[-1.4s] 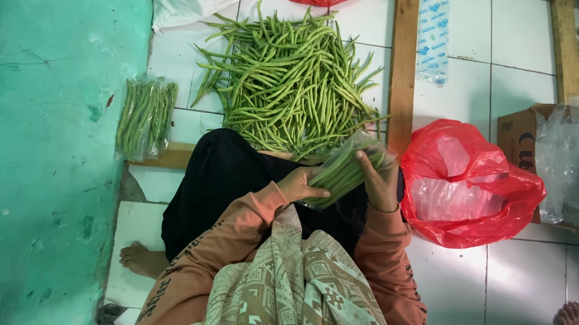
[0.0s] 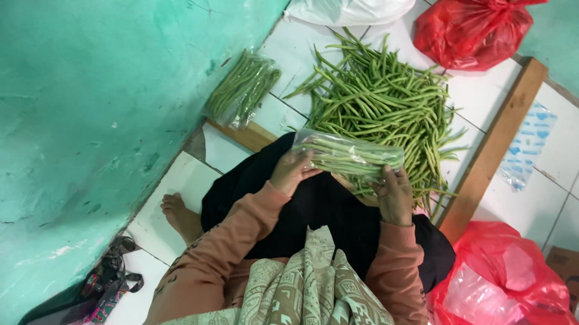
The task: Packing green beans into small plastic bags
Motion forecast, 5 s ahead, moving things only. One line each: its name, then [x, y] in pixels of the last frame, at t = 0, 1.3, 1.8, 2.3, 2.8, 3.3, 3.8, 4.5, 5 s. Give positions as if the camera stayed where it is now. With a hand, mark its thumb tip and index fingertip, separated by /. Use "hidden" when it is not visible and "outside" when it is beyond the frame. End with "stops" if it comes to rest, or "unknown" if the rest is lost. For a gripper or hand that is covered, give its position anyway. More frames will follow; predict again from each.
clear bag filled with green beans: [348, 155] [240, 88] stops
small clear plastic bag: hidden hidden hidden hidden hidden outside [489, 319] [434, 276] [441, 280]
left hand: [311, 153]/[310, 148] [323, 158]/[327, 135] [360, 213]/[367, 199] [447, 306]/[471, 308] [449, 296]/[466, 279] [436, 297]/[458, 283] [419, 267]/[434, 239] [400, 249]/[400, 251] [403, 244]/[393, 236]
right hand: [388, 169]/[388, 160] [354, 179]/[355, 170] [490, 291]/[502, 292] [444, 282]/[444, 275] [463, 304]/[467, 308] outside outside outside [526, 305]/[521, 309]

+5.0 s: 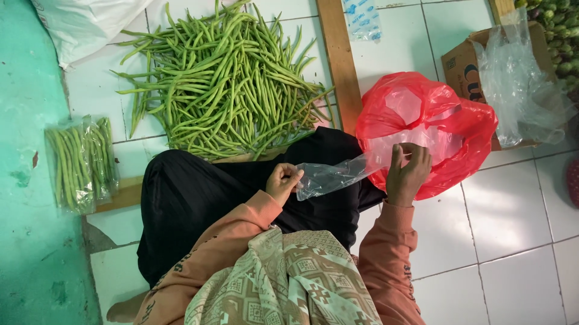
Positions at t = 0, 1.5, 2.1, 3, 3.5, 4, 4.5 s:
small clear plastic bag: [342, 175] [334, 167] [343, 172] [329, 171] [319, 169] [325, 171] [330, 168]
left hand: [302, 172]/[295, 170] [294, 168]/[287, 162] [292, 173]/[284, 162] [284, 169]/[286, 175] [280, 160]/[284, 162] [283, 169]/[285, 158] [296, 184]/[294, 167]
right hand: [397, 144]/[402, 147] [381, 148]/[379, 155] [400, 151]/[397, 156] [385, 151]/[386, 156] [372, 151]/[371, 155] [370, 149]/[382, 142] [290, 205]/[293, 172]

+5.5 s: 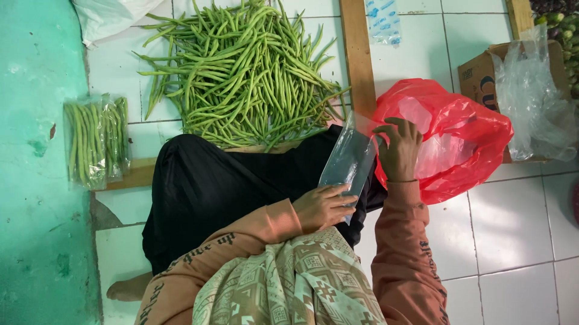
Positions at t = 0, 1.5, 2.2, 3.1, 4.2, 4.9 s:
small clear plastic bag: [349, 164] [343, 167] [344, 170] [258, 149] [227, 130] [245, 123]
left hand: [348, 217]/[355, 209] [331, 238]/[354, 210] [325, 233]/[350, 216] [244, 130]/[246, 127] [208, 118]/[211, 119] [232, 124]/[232, 122]
right hand: [376, 135]/[377, 132] [331, 120]/[335, 118] [347, 132]/[353, 129] [262, 120]/[264, 116] [261, 119]/[255, 114] [366, 101]/[371, 94]

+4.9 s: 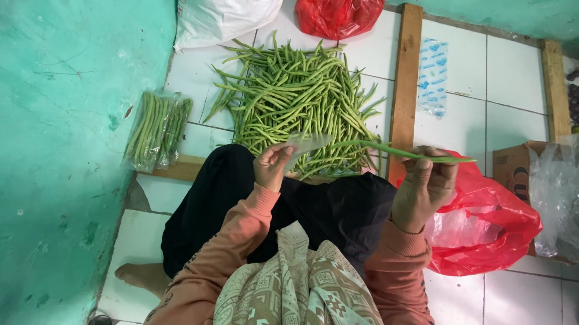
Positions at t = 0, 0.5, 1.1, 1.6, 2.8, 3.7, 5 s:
small clear plastic bag: [303, 150] [311, 157] [282, 148] [269, 140] [312, 157] [321, 165] [327, 169]
green bean: [403, 153] [375, 159] hidden hidden hidden hidden hidden
green bean: hidden hidden hidden hidden [401, 157] [418, 172] hidden
left hand: [292, 148]/[291, 146] [303, 156]/[301, 152] [274, 142]/[274, 140] [258, 138]/[260, 136] [301, 158]/[299, 153] [305, 165]/[306, 161] [312, 168]/[311, 164]
right hand: [429, 159]/[433, 155] [383, 160]/[390, 156] [336, 143]/[339, 136] [294, 155]/[294, 154] [432, 159]/[436, 156] [447, 177]/[453, 171] [348, 166]/[352, 153]

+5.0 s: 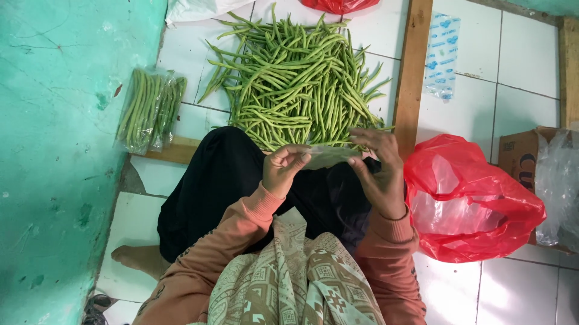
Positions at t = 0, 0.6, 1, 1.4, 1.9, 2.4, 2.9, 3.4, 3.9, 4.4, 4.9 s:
small clear plastic bag: [326, 156] [305, 138] [301, 132] [304, 136] [307, 141] [319, 148] [319, 150] [297, 139] [296, 138] [319, 149] [321, 161]
green bean: hidden hidden hidden [341, 113] [410, 101] [415, 132] hidden hidden hidden hidden hidden
green bean: hidden hidden hidden hidden hidden hidden hidden hidden hidden [415, 133] [349, 150]
left hand: [310, 154]/[309, 150] [296, 136]/[294, 134] [292, 132]/[291, 130] [292, 135]/[291, 133] [292, 142]/[290, 139] [302, 150]/[300, 146] [303, 149]/[302, 145] [281, 139]/[279, 136] [281, 139]/[279, 135] [301, 150]/[298, 145] [311, 160]/[308, 155]
right hand: [347, 154]/[352, 139] [360, 116]/[373, 100] [342, 116]/[354, 99] [342, 114]/[344, 105] [417, 96]/[419, 86] [438, 132]/[443, 125] [341, 141]/[341, 122] [326, 126]/[330, 120] [331, 128]/[341, 115] [405, 137]/[407, 130] [332, 152]/[333, 146]

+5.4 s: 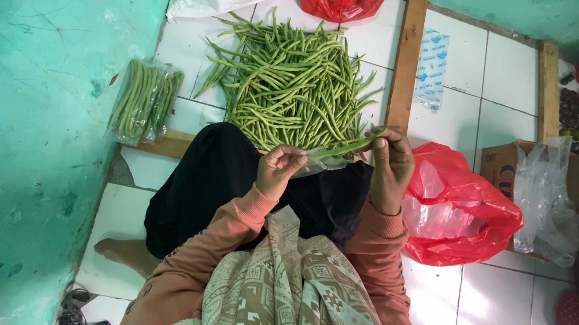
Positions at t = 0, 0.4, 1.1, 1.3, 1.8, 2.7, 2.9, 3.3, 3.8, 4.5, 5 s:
small clear plastic bag: [319, 161] [323, 158] [310, 156] [310, 154] [311, 164] [305, 135] [289, 129] [282, 126] [293, 123] [305, 139] [306, 143]
green bean: hidden hidden hidden hidden hidden hidden hidden hidden [358, 110] [387, 120] [321, 139]
left hand: [305, 156]/[303, 151] [305, 156]/[303, 152] [297, 152]/[295, 148] [296, 150]/[295, 148] [300, 152]/[306, 145] [292, 146]/[295, 139] [273, 135]/[280, 131] [284, 138]/[278, 130] [284, 141]/[280, 136] [289, 150]/[290, 142] [293, 156]/[290, 145]
right hand: [380, 138]/[378, 132] [367, 142]/[365, 139] [320, 157]/[328, 156] [319, 157]/[325, 163] [334, 152]/[334, 154] [353, 120]/[353, 118] [339, 121]/[341, 115] [314, 125]/[320, 114] [360, 107]/[366, 103] [405, 120]/[410, 113] [335, 135]/[339, 129]

